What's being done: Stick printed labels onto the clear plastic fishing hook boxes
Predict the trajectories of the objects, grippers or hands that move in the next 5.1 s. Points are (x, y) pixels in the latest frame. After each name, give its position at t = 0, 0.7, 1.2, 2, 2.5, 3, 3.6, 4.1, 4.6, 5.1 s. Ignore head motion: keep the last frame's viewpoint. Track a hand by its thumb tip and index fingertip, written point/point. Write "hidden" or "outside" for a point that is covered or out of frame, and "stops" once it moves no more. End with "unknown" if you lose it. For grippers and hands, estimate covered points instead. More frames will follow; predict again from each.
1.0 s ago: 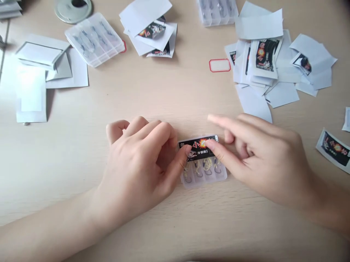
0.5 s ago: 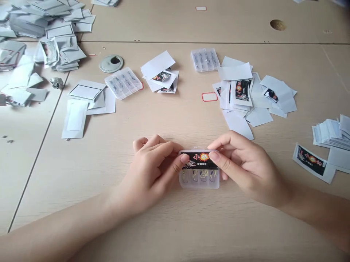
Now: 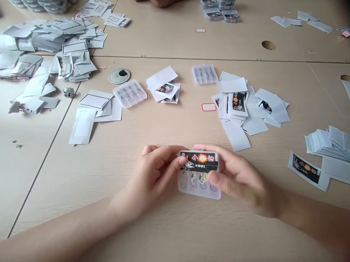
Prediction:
clear plastic box of hooks with yellow line: (199, 173) (197, 186) (194, 196) (205, 188) (205, 183) (205, 185) (203, 167) (194, 178) (194, 180) (193, 182)
black printed label sticker: (199, 161) (198, 172) (196, 180) (206, 173) (207, 169) (206, 172) (209, 160) (198, 179) (196, 180) (195, 183)
left hand: (185, 160)/(190, 155) (200, 174)/(185, 175) (182, 161)/(183, 181) (185, 169)/(198, 165) (185, 173)/(200, 158) (184, 174)/(196, 155) (180, 167)/(180, 158) (179, 170)/(178, 160) (178, 172)/(179, 165) (179, 171)/(179, 168)
right hand: (209, 173)/(194, 150) (205, 191)/(193, 155) (205, 200)/(189, 161) (213, 191)/(199, 157) (214, 189)/(199, 155) (220, 169)/(196, 164) (223, 175)/(202, 167) (206, 212)/(201, 170) (206, 210)/(202, 172) (205, 211)/(200, 175)

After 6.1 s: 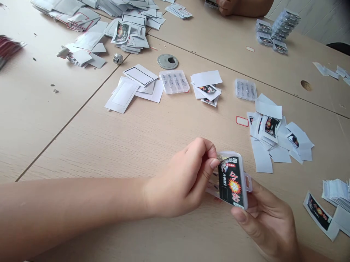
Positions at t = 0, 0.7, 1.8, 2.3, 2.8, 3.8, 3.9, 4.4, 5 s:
clear plastic box of hooks with yellow line: (229, 180) (231, 189) (244, 211) (254, 205) (254, 202) (253, 193) (254, 200) (243, 186) (238, 172)
black printed label sticker: (232, 182) (231, 191) (248, 218) (260, 222) (255, 217) (246, 193) (231, 177) (230, 187) (222, 184)
left hand: (221, 163)/(216, 167) (225, 173)/(216, 178) (223, 199)/(227, 200) (235, 208)/(220, 216) (217, 207)/(213, 218) (215, 180)/(225, 189) (215, 175)/(224, 183) (229, 195)/(216, 186) (224, 186)/(204, 185)
right hand: (230, 213)/(239, 173) (228, 218)/(238, 178) (241, 253)/(236, 176) (237, 243)/(247, 174) (236, 238)/(244, 171) (246, 219)/(242, 163) (247, 225)/(240, 164) (243, 179)/(237, 159) (231, 203)/(245, 207)

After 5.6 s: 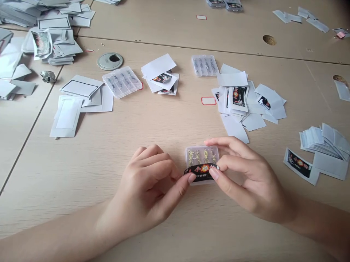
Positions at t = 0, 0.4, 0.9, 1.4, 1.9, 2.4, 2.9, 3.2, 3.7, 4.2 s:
black printed label sticker: (201, 172) (202, 175) (202, 171) (204, 167) (201, 161) stops
left hand: (185, 176)/(178, 190) (185, 176)/(176, 185) (188, 168)/(176, 169) (180, 166)/(179, 176) (188, 164)/(179, 173) (187, 162)/(179, 172) stops
right hand: (215, 174)/(222, 184) (219, 179)/(225, 190) (224, 182)/(225, 187) (221, 170)/(228, 179) (216, 158)/(227, 173) (214, 157)/(225, 170) (212, 156)/(224, 170) (213, 157)/(225, 172) (213, 156)/(227, 172) (211, 157)/(223, 171)

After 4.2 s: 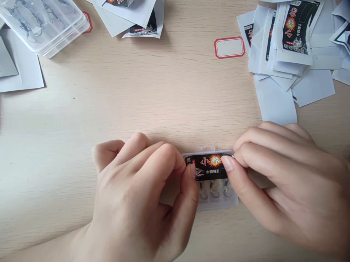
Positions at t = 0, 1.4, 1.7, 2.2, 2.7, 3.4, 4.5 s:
clear plastic box of hooks with yellow line: (211, 180) (216, 211) hidden hidden hidden hidden hidden
black printed label sticker: (209, 166) (215, 190) hidden hidden hidden hidden hidden
left hand: (186, 171)/(175, 196) (188, 193)/(180, 178) unknown
right hand: (229, 160)/(248, 183) (251, 196)/(247, 193) unknown

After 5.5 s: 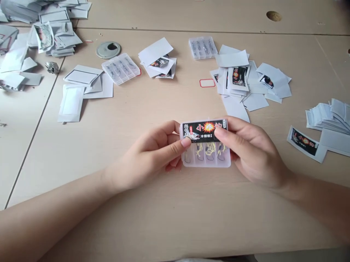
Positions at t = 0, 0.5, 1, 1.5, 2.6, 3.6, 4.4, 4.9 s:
clear plastic box of hooks with yellow line: (206, 143) (204, 139) (201, 137) (200, 138) (210, 160) outside stops
black printed label sticker: (205, 131) (204, 127) (202, 126) (201, 126) (211, 150) outside stops
clear plastic box of dark hooks: (203, 47) (203, 47) (203, 47) (203, 47) (203, 47) (203, 47) (200, 102) (186, 147)
left hand: (194, 142)/(188, 147) (195, 141)/(189, 147) (195, 139)/(190, 142) (190, 139)/(190, 143) (199, 158)/(193, 163) (175, 138)/(177, 124) (171, 135)/(173, 124) (183, 156)/(189, 137)
right hand: (215, 129)/(202, 133) (223, 119)/(232, 146) (218, 127)/(223, 146) (217, 139)/(204, 132) (203, 147)/(217, 167) (205, 21)/(207, 16) (190, 111)/(201, 96) (190, 164)/(184, 145)

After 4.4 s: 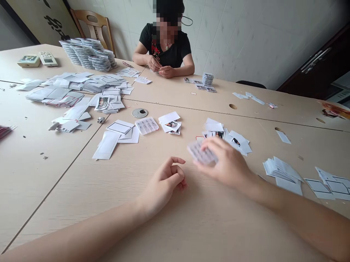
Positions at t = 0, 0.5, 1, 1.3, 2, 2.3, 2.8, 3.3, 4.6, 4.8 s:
clear plastic box of dark hooks: (202, 153) (194, 184) (192, 179) stops
left hand: (185, 174)/(185, 166) (192, 191)/(195, 176) (194, 188)/(189, 165) (192, 183)/(185, 162) (180, 150)/(179, 141) (186, 154)/(190, 149) (185, 159)/(194, 149) (186, 159)/(195, 151) (188, 161)/(195, 151) (188, 162)/(195, 151)
right hand: (197, 158)/(202, 149) (196, 200)/(192, 182) (201, 193)/(196, 166) (201, 193)/(196, 164) (199, 197)/(195, 166) (205, 180)/(201, 161) (224, 146)/(220, 138) (232, 139)/(226, 137) (222, 142)/(219, 142) (226, 139)/(223, 143)

